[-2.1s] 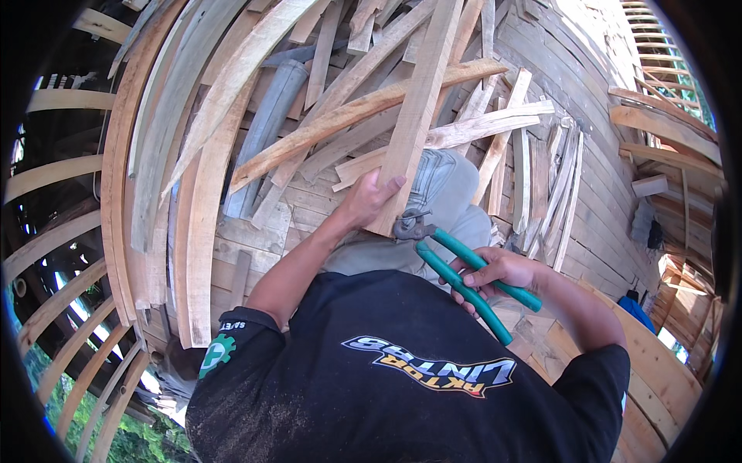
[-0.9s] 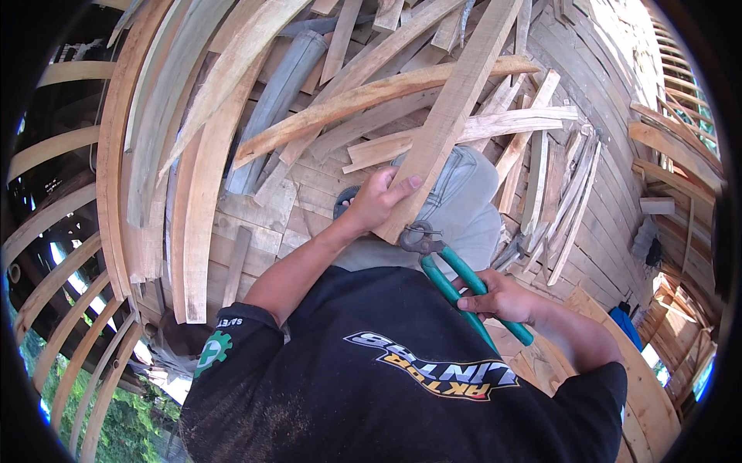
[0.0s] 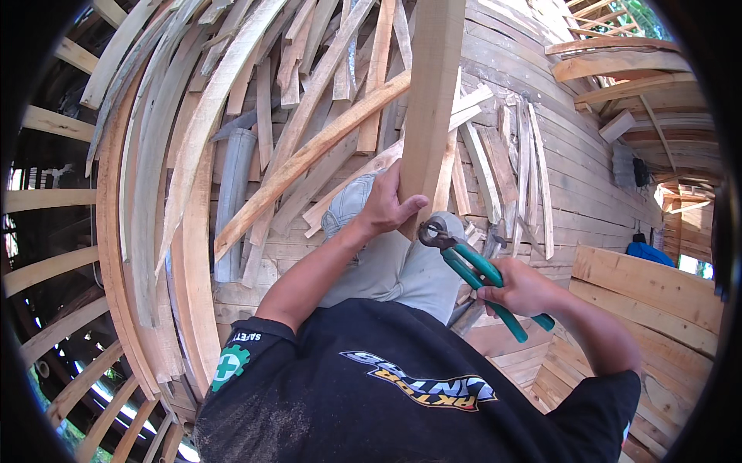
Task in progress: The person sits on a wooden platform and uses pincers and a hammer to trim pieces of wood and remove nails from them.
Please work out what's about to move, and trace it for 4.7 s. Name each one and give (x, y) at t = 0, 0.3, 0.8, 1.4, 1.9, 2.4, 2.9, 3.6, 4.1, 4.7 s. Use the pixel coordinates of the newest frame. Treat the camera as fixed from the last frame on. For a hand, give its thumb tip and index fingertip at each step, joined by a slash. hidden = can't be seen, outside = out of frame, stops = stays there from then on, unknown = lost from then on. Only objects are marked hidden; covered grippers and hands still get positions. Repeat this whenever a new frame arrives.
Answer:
long curved wooden plank: (436, 58) (426, 41) (401, 23) (383, 42) (397, 53) (424, 69) (416, 63) (427, 62) (391, 59) (391, 71)
green-handled pincers: (478, 271) (472, 271) (422, 206) (397, 210) (397, 212) (393, 212) (392, 211) (399, 212) stops
left hand: (430, 201)/(415, 160) (463, 77)/(432, 43) (428, 68)/(411, 60) (401, 80)/(392, 76) (409, 79)/(398, 75) (435, 82)/(423, 75) (428, 77)/(415, 73) (432, 87)/(420, 80) (405, 78)/(393, 75) (406, 82)/(392, 77)
right hand: (480, 293)/(482, 292) (473, 290)/(479, 284) (422, 217)/(426, 214) (394, 218)/(397, 220) (392, 213)/(398, 226) (389, 214)/(391, 224) (387, 213)/(390, 221) (392, 224)/(394, 217) (390, 223)/(399, 234) (392, 223)/(399, 228)

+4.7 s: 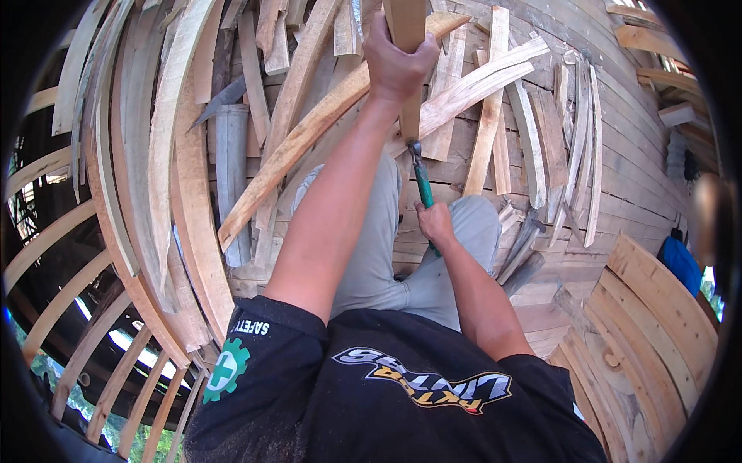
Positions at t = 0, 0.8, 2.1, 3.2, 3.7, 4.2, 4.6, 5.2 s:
long curved wooden plank: (406, 21) (413, 15) (375, 6) (438, 5) (410, 5) (413, 5) (399, 8) (297, 32)
green-handled pincers: (425, 191) (421, 194) (413, 187) (421, 190) (427, 191) (443, 182) stops
left hand: (429, 37)/(408, 29) (432, 27)/(416, 19) (404, 18)/(400, 19) (458, 37)/(441, 31) (437, 35)/(417, 33) (433, 21)/(414, 18) (426, 27)/(405, 23) (369, 60)/(367, 58)
right hand: (416, 202)/(424, 207) (416, 208)/(420, 211) (408, 195)/(412, 195) (412, 204)/(415, 210) (421, 208)/(424, 206) (447, 201)/(451, 201) (459, 195)/(464, 193) (450, 195)/(457, 194)

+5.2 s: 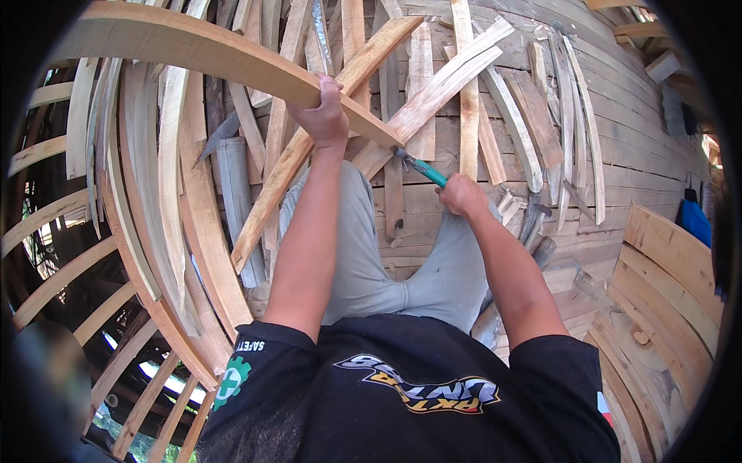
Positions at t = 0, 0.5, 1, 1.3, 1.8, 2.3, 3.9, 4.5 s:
long curved wooden plank: (261, 67) (230, 81) (250, 87) (247, 92) (239, 85) (231, 81) (260, 57) (253, 56)
left hand: (327, 78)/(326, 77) (160, 43)/(160, 31) (149, 44)/(159, 44) (148, 51)/(156, 51) (156, 46)/(162, 45) (158, 48)/(164, 48) (185, 3)/(183, 3) (185, 6)/(186, 5)
right hand: (443, 191)/(451, 189) (450, 190)/(452, 188) (449, 191)/(452, 188) (451, 193)/(455, 189) (451, 188)/(454, 185) (450, 182)/(454, 179) (443, 189)/(449, 195) (428, 203)/(440, 195)

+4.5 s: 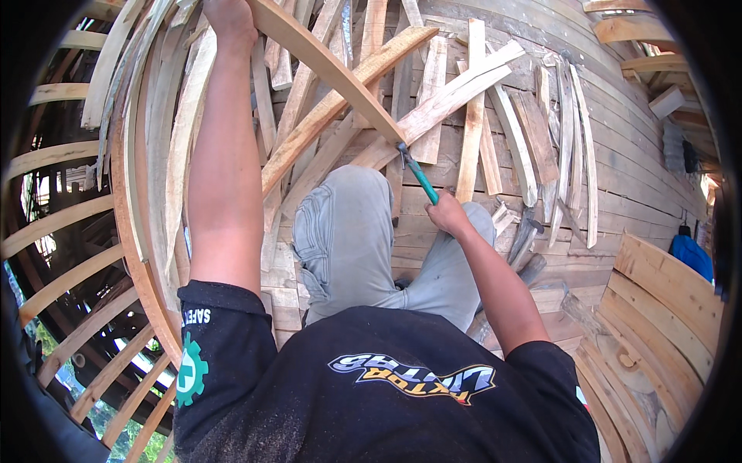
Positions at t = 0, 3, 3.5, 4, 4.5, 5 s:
long curved wooden plank: (290, 35) (319, 53) (316, 32) (313, 10) outside (358, 7)
green-handled pincers: (423, 182) (420, 191) (420, 194) (407, 193) (405, 186) (407, 194)
right hand: (425, 205)/(437, 200) (422, 208)/(427, 208) (420, 209)/(426, 209) (411, 214)/(417, 213) (404, 212)/(410, 209) (401, 218)/(398, 222)

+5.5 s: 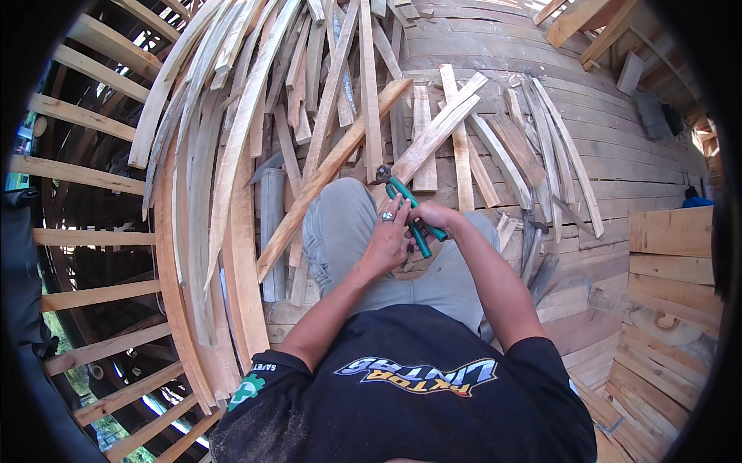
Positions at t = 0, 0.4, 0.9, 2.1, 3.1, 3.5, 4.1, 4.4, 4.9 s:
green-handled pincers: (408, 206) (403, 201) (390, 188) (357, 138) (358, 116) (377, 135) (345, 143) stops
wooden-handled hammer: (533, 252) (533, 252) (533, 252) (533, 252) (533, 241) (478, 188) (393, 138) (403, 125) (410, 56)
left hand: (402, 237)/(404, 199) (406, 210)/(414, 174) (403, 193)/(394, 172) (359, 120)/(357, 114) (352, 97)/(353, 90) (378, 125)/(377, 116) (347, 135)/(348, 124) (348, 131)/(350, 123) (353, 134)/(354, 126)
right hand: (406, 217)/(404, 224) (405, 205)/(404, 216) (396, 175)/(397, 180) (461, 172)/(482, 149) (525, 258)/(531, 259) (478, 225)/(480, 224) (418, 172)/(427, 163) (416, 162)/(427, 155) (412, 130)/(422, 118)

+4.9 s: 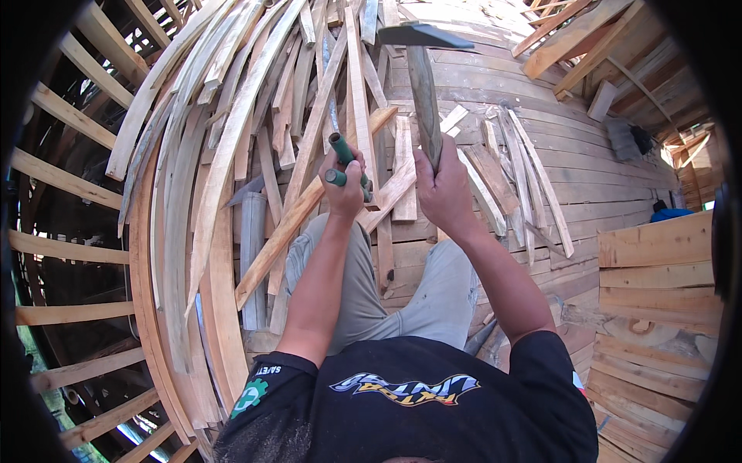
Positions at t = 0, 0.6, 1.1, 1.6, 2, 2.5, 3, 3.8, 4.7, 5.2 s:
green-handled pincers: (348, 167) (357, 165) (348, 164) (354, 173) (363, 178) (380, 199) (393, 202) (355, 230) (246, 283) (198, 393)
wooden-handled hammer: (425, 95) (434, 97) (450, 176) (465, 239) (482, 244) stops
thin metal nail: hidden hidden hidden (419, 200) (419, 211) (437, 244) (434, 255) hidden (521, 284) hidden
left hand: (358, 164)/(359, 156) (365, 161)/(367, 157) (350, 156)/(351, 146) (306, 150)/(316, 143) (322, 148)/(333, 142) (358, 168)/(363, 165) (384, 175)/(396, 163) (358, 228)/(358, 201) (261, 280)/(262, 282) (220, 386)/(218, 389)
right hand: (418, 165)/(427, 155) (422, 162)/(433, 153) (447, 213)/(454, 215) (453, 262)/(455, 263) (471, 256)/(473, 260) (469, 253)/(471, 247) (430, 258)/(423, 260) (486, 290)/(481, 291) (530, 276)/(519, 272) (468, 435)/(460, 434)

